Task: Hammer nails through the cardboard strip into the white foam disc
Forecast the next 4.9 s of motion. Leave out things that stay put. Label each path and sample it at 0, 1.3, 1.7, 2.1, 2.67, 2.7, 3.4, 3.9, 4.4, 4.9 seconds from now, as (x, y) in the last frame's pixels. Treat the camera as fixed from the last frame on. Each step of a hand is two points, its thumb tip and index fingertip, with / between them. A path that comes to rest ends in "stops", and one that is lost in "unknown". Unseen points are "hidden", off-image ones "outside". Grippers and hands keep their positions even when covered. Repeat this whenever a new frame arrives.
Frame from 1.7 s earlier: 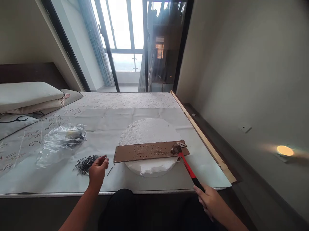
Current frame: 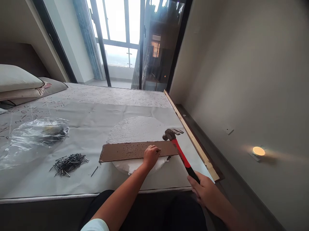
red and black claw hammer: (185, 161) (174, 170) (178, 172) (178, 175) (185, 172) (185, 171) (188, 166) (187, 167) (182, 164) (184, 159)
small dark nail: (94, 171) (94, 171) (94, 171) (92, 175) (95, 168) (98, 167) (159, 148) stops
left hand: (159, 151)/(161, 152) (148, 149)/(152, 141) (109, 154)/(113, 149) (90, 177)/(92, 177) (95, 171)/(98, 170) (99, 169)/(101, 168) (160, 149)/(162, 149) stops
right hand: (184, 176)/(190, 187) (178, 182)/(182, 192) (180, 187)/(186, 197) (181, 193)/(187, 206) (186, 188)/(191, 200) (187, 187)/(191, 199) (190, 180)/(197, 192) (188, 181)/(193, 192) (185, 178)/(192, 190) (183, 175)/(188, 186)

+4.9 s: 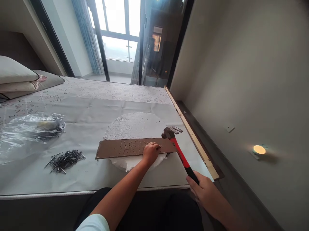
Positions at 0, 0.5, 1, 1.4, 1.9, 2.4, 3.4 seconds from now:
red and black claw hammer: (184, 160) (177, 165) (178, 166) (161, 164) (141, 166) (118, 149) (121, 144)
left hand: (159, 149)/(161, 150) (156, 150)/(160, 147) (145, 148)/(148, 141) (160, 207)/(159, 194) (138, 215)/(136, 176) (120, 167)/(117, 153) (132, 159)/(135, 155)
right hand: (183, 177)/(187, 188) (181, 179)/(186, 190) (179, 180)/(184, 189) (157, 181)/(158, 191) (131, 179)/(130, 183) (155, 155)/(153, 157) (141, 155)/(141, 151)

